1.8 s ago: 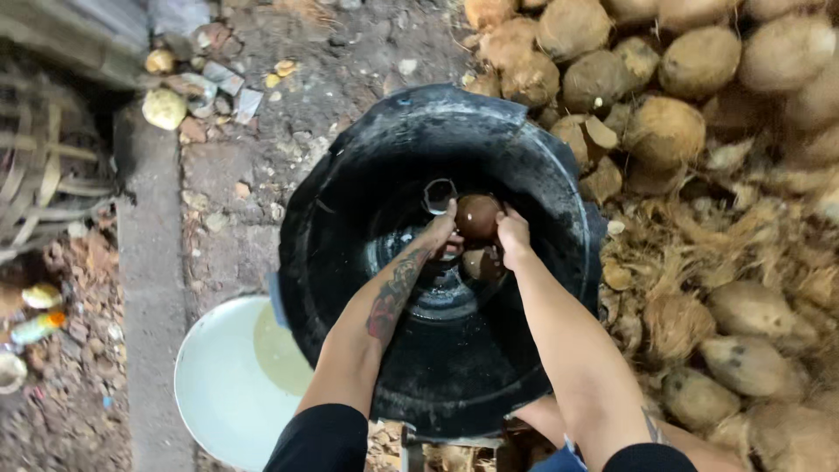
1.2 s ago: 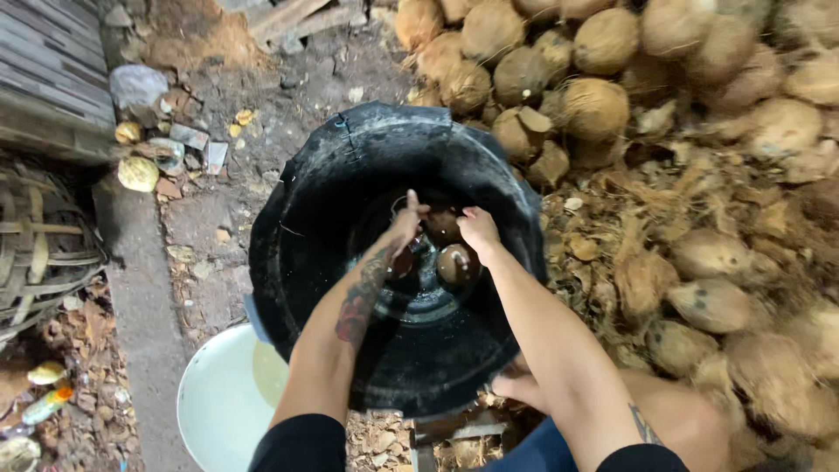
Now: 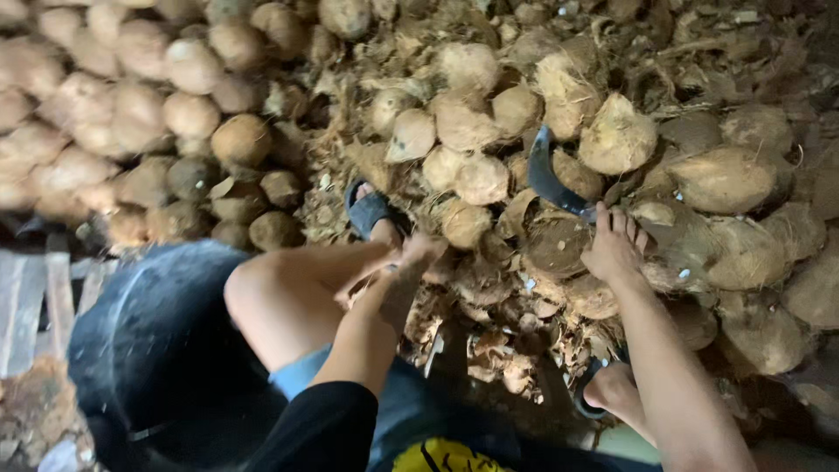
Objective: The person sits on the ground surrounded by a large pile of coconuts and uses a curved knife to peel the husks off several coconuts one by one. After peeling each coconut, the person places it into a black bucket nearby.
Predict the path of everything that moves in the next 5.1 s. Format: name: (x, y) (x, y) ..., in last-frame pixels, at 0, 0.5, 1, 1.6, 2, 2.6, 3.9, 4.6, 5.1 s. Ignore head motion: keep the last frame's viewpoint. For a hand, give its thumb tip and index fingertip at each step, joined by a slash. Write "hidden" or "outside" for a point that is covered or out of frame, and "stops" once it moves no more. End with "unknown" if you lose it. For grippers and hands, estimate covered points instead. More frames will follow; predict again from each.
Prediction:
curved knife: (553, 187) (551, 187) (609, 267) (600, 327) (525, 330) (516, 336) (507, 315) (521, 349) (717, 406)
tan round coconut: (431, 261) (439, 261) (453, 257) (489, 303) (473, 272) (468, 266) stops
left hand: (450, 239)/(464, 224) (421, 235)/(427, 241) (452, 235)/(450, 240) (490, 269)/(498, 270) (444, 300)/(467, 246) (452, 246)/(476, 246) (450, 243)/(474, 242) (454, 253)/(472, 243) (447, 292)/(458, 249)
right hand: (588, 247)/(599, 207) (572, 242)/(583, 228) (568, 342)/(575, 332) (549, 378)/(553, 402) (513, 393)/(521, 376) (508, 378)/(511, 377) (504, 374)/(502, 384) (512, 381)/(517, 367) (559, 461)/(575, 471)

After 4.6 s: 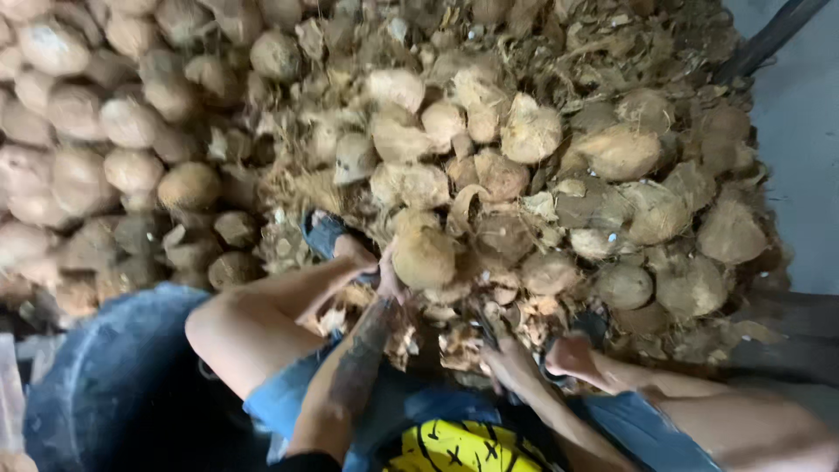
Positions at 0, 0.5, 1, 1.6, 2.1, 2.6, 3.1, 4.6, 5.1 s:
curved knife: (482, 321) (611, 297) (495, 305) (499, 309) (484, 311) (495, 326) (484, 326) (554, 375) (553, 329)
left hand: (409, 249)/(425, 239) (408, 284)/(411, 244) (407, 231)/(446, 286) (401, 246)/(437, 265) (400, 243)/(439, 258) (405, 245)/(425, 240) (405, 241)/(433, 240) (398, 245)/(430, 242) (395, 238)/(431, 240)
right hand: (481, 355)/(485, 342) (511, 385)/(524, 388) (487, 354)/(495, 383) (490, 357)/(495, 380) (487, 364)/(491, 383) (483, 355)/(480, 354) (474, 346)/(470, 345) (491, 367)/(503, 377) (496, 372)/(499, 373)

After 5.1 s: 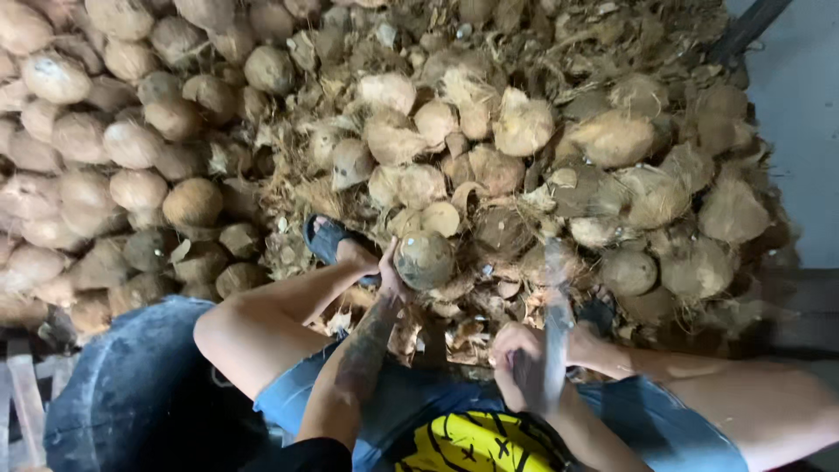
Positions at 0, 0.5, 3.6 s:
curved knife: (554, 321) (514, 284) (488, 298)
left hand: (395, 240)/(432, 242) (392, 241)/(434, 236) (415, 239)/(434, 242)
right hand: (500, 368)/(503, 368) (496, 344)/(499, 364) (488, 348)/(490, 348)

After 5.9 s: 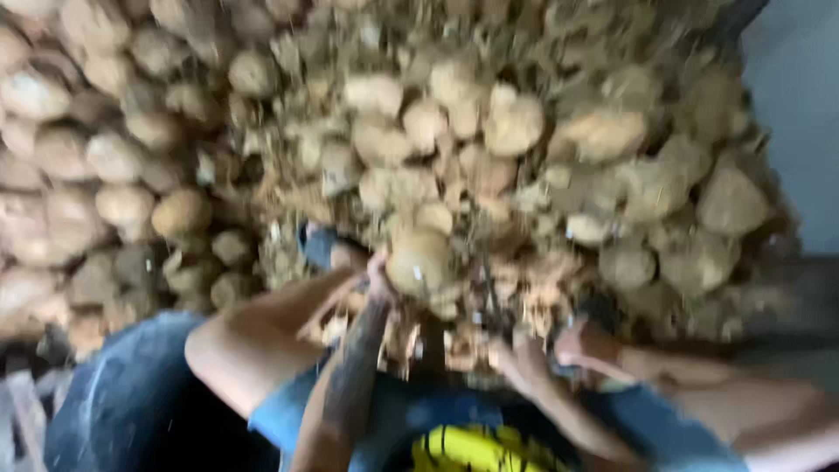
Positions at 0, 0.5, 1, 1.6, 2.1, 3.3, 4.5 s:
curved knife: (492, 296) (502, 323) (478, 304) (462, 291) (564, 356) (494, 330) (493, 299)
tan round coconut: (418, 261) (427, 274) (434, 275) (423, 258) (425, 268) stops
left hand: (396, 249)/(418, 249) (397, 250)/(433, 260) (423, 258)/(425, 241) (400, 256)/(422, 245) (399, 250)/(425, 252) (395, 245)/(420, 243) (396, 246)/(421, 244)
right hand: (491, 355)/(497, 367) (509, 357)/(518, 375) (491, 351)/(496, 345) (477, 343)/(480, 356) (481, 348)/(485, 343) (485, 361)/(493, 374) (495, 357)/(501, 369)

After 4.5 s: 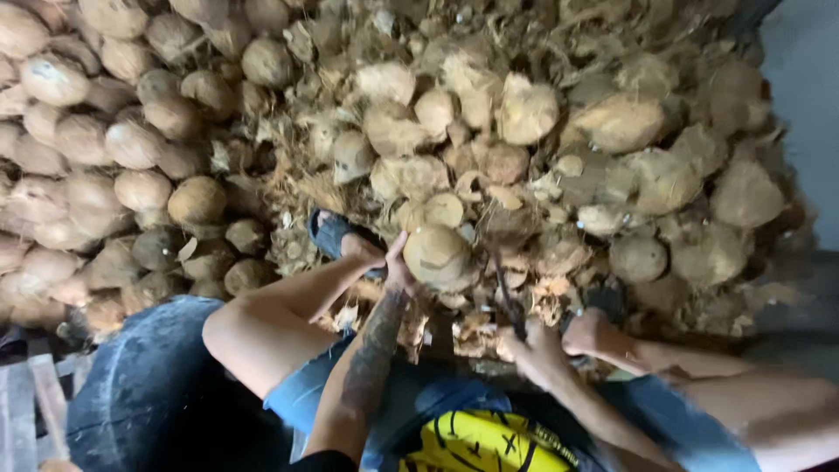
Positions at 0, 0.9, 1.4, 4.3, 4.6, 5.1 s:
curved knife: (505, 288) (593, 378) (627, 333) (546, 314) (500, 281) (496, 288)
left hand: (409, 234)/(434, 233) (407, 237)/(435, 238) (419, 241)/(443, 252) (399, 225)/(424, 223) (420, 243)/(435, 238) (418, 233)/(436, 234)
right hand: (506, 346)/(512, 358) (514, 348)/(503, 344) (538, 355)/(535, 366) (531, 334)/(519, 335) (504, 336)/(514, 349) (497, 340)/(512, 352)

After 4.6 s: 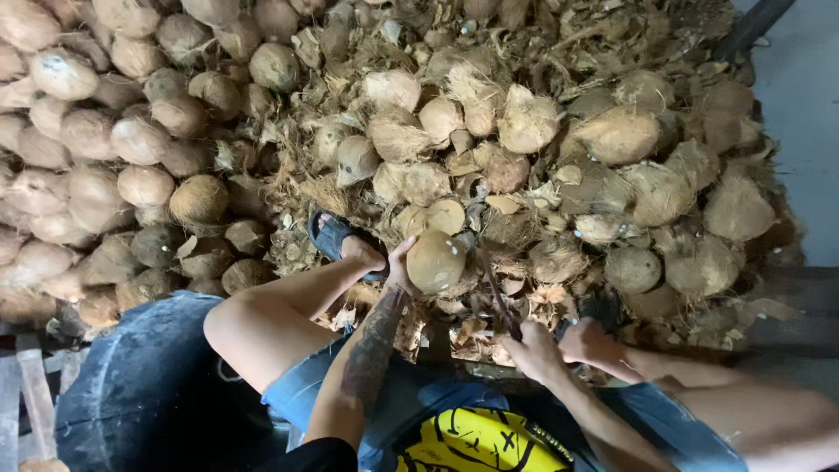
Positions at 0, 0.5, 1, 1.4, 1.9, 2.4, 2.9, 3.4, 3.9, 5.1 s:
curved knife: (496, 288) (491, 296) (461, 290) (475, 293) (468, 289) (463, 269) outside outside outside outside
tan round coconut: (435, 262) (437, 264) (436, 260) (439, 259) (431, 265) (386, 246) outside outside outside outside
left hand: (419, 248)/(433, 245) (417, 238)/(433, 241) (422, 237)/(442, 241) (415, 234)/(434, 235) (409, 241)/(433, 241) (342, 237)/(381, 221) outside outside outside outside
right hand: (498, 343)/(508, 356) (491, 347)/(505, 359) (483, 352)/(491, 353) (486, 353)/(498, 354) (490, 355)/(498, 351) (484, 323)/(496, 326) outside outside outside outside

